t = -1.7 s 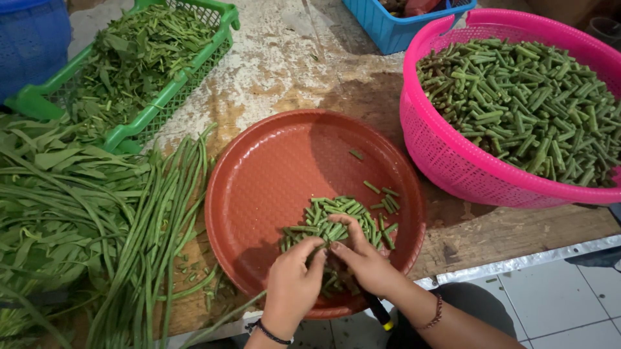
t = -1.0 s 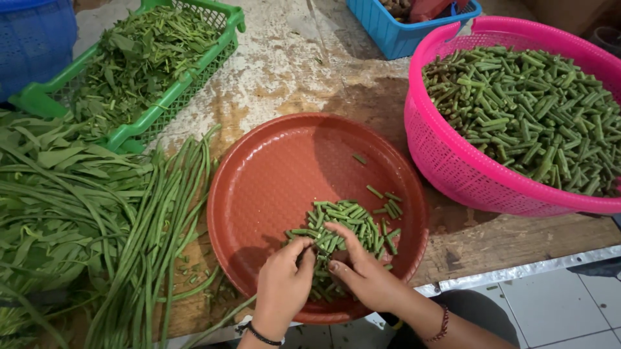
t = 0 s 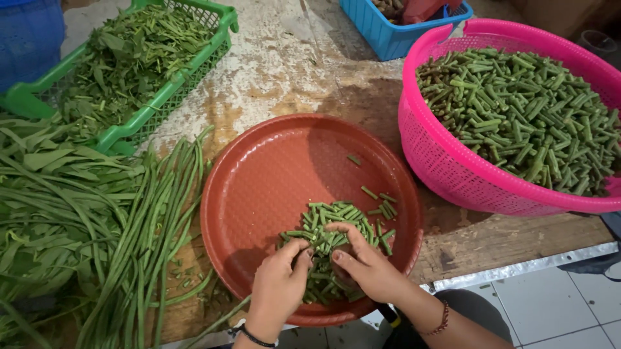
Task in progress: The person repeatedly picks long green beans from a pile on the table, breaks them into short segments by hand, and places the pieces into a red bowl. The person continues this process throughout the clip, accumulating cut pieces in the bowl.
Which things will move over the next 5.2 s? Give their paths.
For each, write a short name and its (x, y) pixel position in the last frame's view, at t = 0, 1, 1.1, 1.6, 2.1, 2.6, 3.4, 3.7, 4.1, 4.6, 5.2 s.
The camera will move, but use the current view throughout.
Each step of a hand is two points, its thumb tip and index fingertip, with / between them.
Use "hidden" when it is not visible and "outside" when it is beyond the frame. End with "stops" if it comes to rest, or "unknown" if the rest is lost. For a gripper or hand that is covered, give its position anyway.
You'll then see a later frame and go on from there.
knife with black and yellow handle: (378, 304) (378, 316) (379, 314) (381, 317) (371, 309) (379, 302) (372, 319) (370, 314) stops
long green bean: (242, 304) (251, 308) (249, 307) (250, 308) (261, 307) (243, 303) (252, 304) (253, 303) (249, 308) (245, 304) (251, 316)
left hand: (308, 253)/(308, 246) (307, 256)/(300, 226) (310, 256)/(305, 232) (308, 257)/(310, 246) (322, 258)/(319, 254) (307, 251)/(306, 242) (312, 256)/(308, 254) (313, 257)/(310, 257) (306, 259)/(295, 218) (307, 253)/(308, 246) (312, 256)/(308, 248)
right hand: (336, 254)/(327, 231) (327, 272)/(315, 244) (328, 266)/(316, 245) (327, 270)/(319, 239) (331, 256)/(330, 233) (334, 253)/(324, 231) (327, 265)/(321, 238) (324, 261)/(321, 240) (327, 267)/(315, 239) (332, 261)/(329, 220) (328, 263)/(316, 237)

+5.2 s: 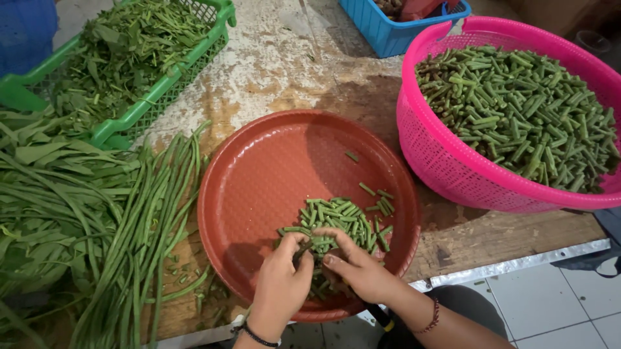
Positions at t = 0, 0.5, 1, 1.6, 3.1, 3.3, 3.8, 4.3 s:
long green bean: (247, 311) (271, 276) (259, 292) (277, 273) (288, 260) (291, 258) (295, 258) (298, 253)
left hand: (309, 252)/(305, 244) (303, 249)/(304, 242) (310, 253)/(312, 241) (309, 253)/(307, 250) (306, 250)/(305, 244) (305, 247)/(304, 240) (307, 251)/(300, 222) (308, 251)/(307, 245)
right hand: (325, 259)/(313, 233) (330, 255)/(321, 220) (331, 251)/(326, 232) (330, 253)/(317, 232) (331, 250)/(322, 229) stops

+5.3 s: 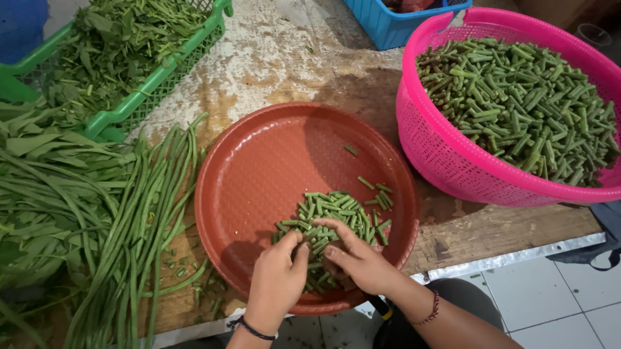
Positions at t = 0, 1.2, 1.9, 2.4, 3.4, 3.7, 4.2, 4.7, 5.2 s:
knife with black and yellow handle: (372, 298) (373, 303) (372, 292) (373, 297) (374, 294) (371, 298) (374, 295) (374, 271) (419, 309)
long green bean: (297, 246) (305, 243) (308, 240) (318, 240) (314, 244) (307, 239) (320, 235) hidden hidden
left hand: (306, 247)/(303, 244) (310, 246)/(306, 244) (301, 242)/(307, 236) (312, 245)/(321, 245) (307, 249)/(317, 242) (301, 244)/(305, 240) (321, 243)/(322, 243) (241, 215)/(242, 211) (211, 240)/(216, 233)
right hand: (328, 250)/(316, 226) (325, 254)/(317, 228) (331, 240)/(321, 222) (329, 241)/(326, 225) (331, 244)/(327, 214) (323, 259)/(313, 226) (333, 250)/(331, 229) (337, 224)/(323, 201) (401, 268)/(382, 256)

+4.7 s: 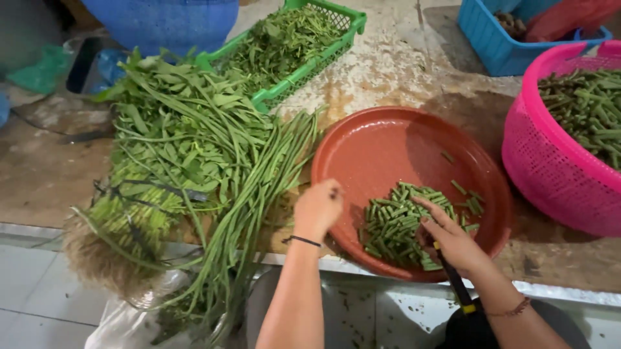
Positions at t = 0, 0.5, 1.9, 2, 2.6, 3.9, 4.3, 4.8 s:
knife with black and yellow handle: (451, 274) (494, 326) (462, 312) (458, 311) (443, 311) (374, 298) (367, 344) (372, 304)
long pale green bean: hidden hidden (205, 113) (210, 111) (329, 267) (358, 278) (333, 304) (304, 258)
left hand: (340, 191)/(340, 190) (310, 206)/(313, 203) (209, 120)/(225, 123) (211, 118)/(227, 119) (318, 281)/(321, 266) (342, 279)/(358, 273) (328, 236)/(334, 222) (310, 251)/(308, 240)
right hand: (423, 221)/(412, 199) (482, 279)/(462, 265) (443, 299)/(432, 290) (440, 299)/(428, 292) (428, 262)/(409, 238) (351, 298)/(351, 278) outside/(325, 335) (336, 265)/(330, 237)

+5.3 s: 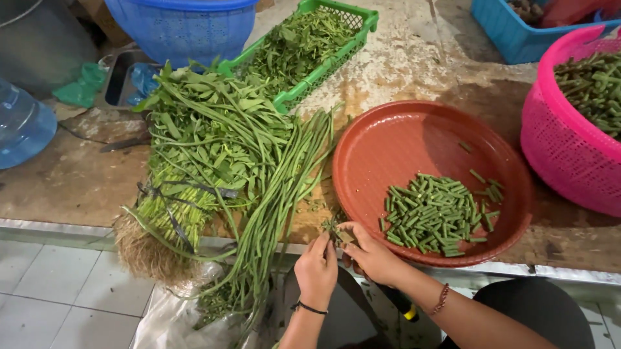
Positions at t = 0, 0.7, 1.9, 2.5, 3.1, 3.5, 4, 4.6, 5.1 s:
knife with black and yellow handle: (383, 286) (369, 274) (448, 289) (455, 288) (450, 288) (455, 289) (450, 285) (453, 288) (446, 281)
long pale green bean: (326, 248) (302, 253) (341, 261) (344, 269) (332, 275) (327, 275) (326, 275) (331, 262) (330, 264)
left hand: (329, 242)/(328, 233) (309, 236)/(312, 232) (379, 227)/(383, 220) (405, 229)/(403, 238) (388, 229)/(394, 233) stops
right hand: (347, 245)/(341, 232) (339, 227)/(338, 228) (406, 245)/(401, 207) (420, 238)/(420, 210) (415, 240)/(404, 217) (418, 243)/(417, 203) (417, 238)/(413, 208) (416, 243)/(413, 207) (416, 236)/(413, 208)

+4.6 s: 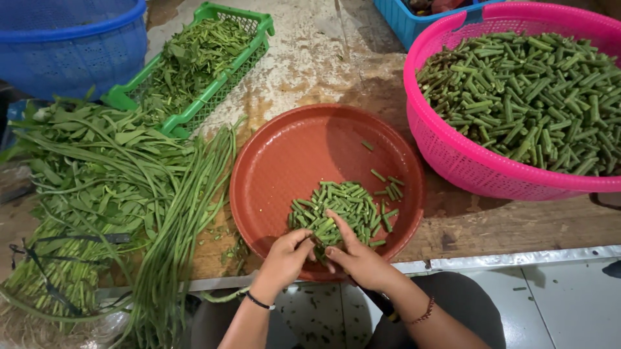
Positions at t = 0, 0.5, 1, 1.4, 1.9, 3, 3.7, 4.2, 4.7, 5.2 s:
long pale green bean: (248, 288) (250, 289) (253, 282) (260, 279) (259, 279) (279, 268) (294, 268) (293, 287) (286, 289) (293, 286)
left hand: (311, 239)/(315, 245) (310, 239)/(314, 247) (308, 240)/(311, 246) (320, 248)/(320, 255) (309, 245)/(310, 229) (309, 246)/(309, 228) (320, 247)/(322, 246) (313, 244)/(314, 244) (314, 241)/(316, 249) (308, 244)/(311, 223)
right hand: (330, 252)/(327, 214) (332, 244)/(330, 214) (331, 247)/(325, 218) (326, 243)/(321, 221) (328, 244)/(319, 227) (326, 245)/(314, 228) (327, 243)/(323, 216) (328, 241)/(318, 222) (327, 248)/(320, 227) (327, 249)/(318, 231)

